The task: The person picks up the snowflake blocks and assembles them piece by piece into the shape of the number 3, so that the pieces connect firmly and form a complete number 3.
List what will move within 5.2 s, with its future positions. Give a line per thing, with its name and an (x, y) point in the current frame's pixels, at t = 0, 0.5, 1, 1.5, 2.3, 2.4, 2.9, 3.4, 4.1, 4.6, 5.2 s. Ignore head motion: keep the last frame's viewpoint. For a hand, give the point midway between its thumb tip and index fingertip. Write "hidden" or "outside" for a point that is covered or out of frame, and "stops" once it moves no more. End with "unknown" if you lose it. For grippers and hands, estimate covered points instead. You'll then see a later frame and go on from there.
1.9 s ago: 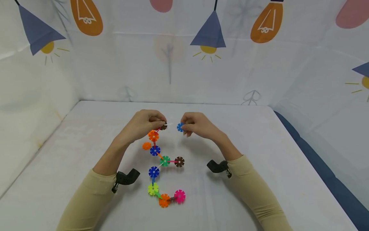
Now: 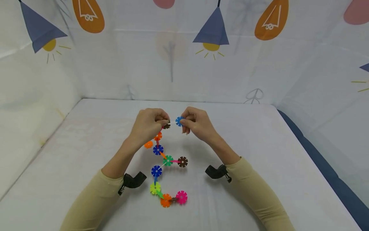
multicolored snowflake block assembly: (168, 160) (170, 161) (171, 162) (171, 161) (167, 160) (166, 160) (161, 161) (159, 163) stops
white snowflake block: (172, 123) (174, 122) (175, 123) (175, 123) (168, 125) (166, 125) (159, 126) (154, 126) stops
light blue snowflake block: (180, 121) (181, 121) (182, 122) (181, 122) (174, 122) (172, 122) (165, 123) (159, 121) (160, 123) stops
orange snowflake block: (148, 144) (148, 144) (148, 144) (148, 144) (148, 144) (148, 144) (148, 144) (149, 144) (158, 147) (166, 148) (169, 148)
left hand: (168, 121) (169, 121) (170, 122) (171, 121) (171, 122) (170, 121) (161, 123) (154, 122) (156, 123) stops
right hand: (180, 122) (181, 121) (183, 121) (182, 122) (177, 122) (175, 123) (168, 127) (158, 147) (159, 149) (166, 149) (171, 148)

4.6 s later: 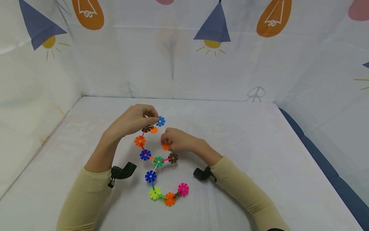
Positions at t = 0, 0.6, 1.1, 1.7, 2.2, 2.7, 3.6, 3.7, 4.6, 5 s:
multicolored snowflake block assembly: (159, 162) (159, 162) (162, 162) (165, 164) (167, 164) (168, 163) (173, 163) (173, 163) (175, 164) (176, 164)
white snowflake block: (154, 124) (154, 125) (154, 122) (157, 123) (158, 123) (159, 122) (161, 123) stops
light blue snowflake block: (160, 121) (161, 122) (161, 118) (164, 119) (165, 119) (166, 118) (167, 119) stops
orange snowflake block: (167, 146) (170, 146) (173, 133) (172, 123) (172, 120) stops
left hand: (157, 121) (157, 121) (157, 119) (160, 120) (162, 119) (163, 116) (165, 117) stops
right hand: (166, 148) (171, 146) (175, 134) (175, 125) (176, 124) (175, 123) (178, 123) stops

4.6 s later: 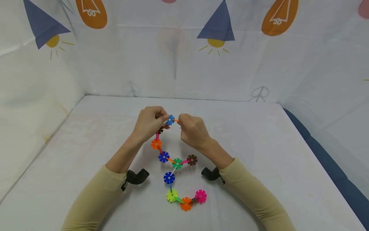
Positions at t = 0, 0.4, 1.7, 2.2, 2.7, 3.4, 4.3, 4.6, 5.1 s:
white snowflake block: (164, 124) (165, 125) (166, 123) (166, 124) (165, 124) (156, 125) stops
light blue snowflake block: (170, 120) (170, 120) (172, 117) (173, 118) (171, 119) (163, 119) stops
orange snowflake block: (156, 130) (156, 130) (156, 130) (156, 130) (156, 130) (156, 130) (163, 134) (169, 138) (177, 140)
right hand: (181, 124) (183, 125) (183, 118) (183, 119) (180, 119) (167, 127) (162, 139) (168, 141) (179, 142)

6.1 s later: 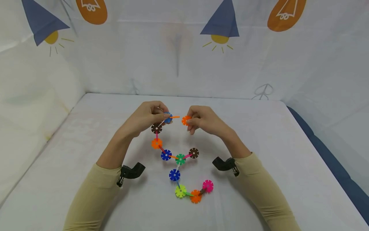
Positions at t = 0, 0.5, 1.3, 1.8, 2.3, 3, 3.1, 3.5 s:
multicolored snowflake block assembly: (180, 159) (181, 159) (182, 160) (183, 160) (176, 163) (183, 147) (183, 143) (191, 134)
white snowflake block: (163, 123) (164, 123) (165, 123) (166, 124) (163, 123) (159, 114) (161, 108) (172, 101)
light blue snowflake block: (168, 118) (170, 118) (171, 119) (171, 119) (168, 119) (163, 113) (160, 107) (171, 103)
orange snowflake block: (176, 117) (178, 118) (177, 118) (178, 118) (175, 117) (169, 112) (167, 111) (171, 109)
orange snowflake block: (186, 121) (187, 118) (184, 119) (185, 118) (181, 116) (174, 115) stops
left hand: (169, 116) (171, 116) (171, 115) (172, 116) (169, 115) (163, 106) (162, 104) (170, 101)
right hand: (187, 122) (188, 119) (184, 119) (189, 115) (177, 160) (179, 146) (182, 140) (196, 127)

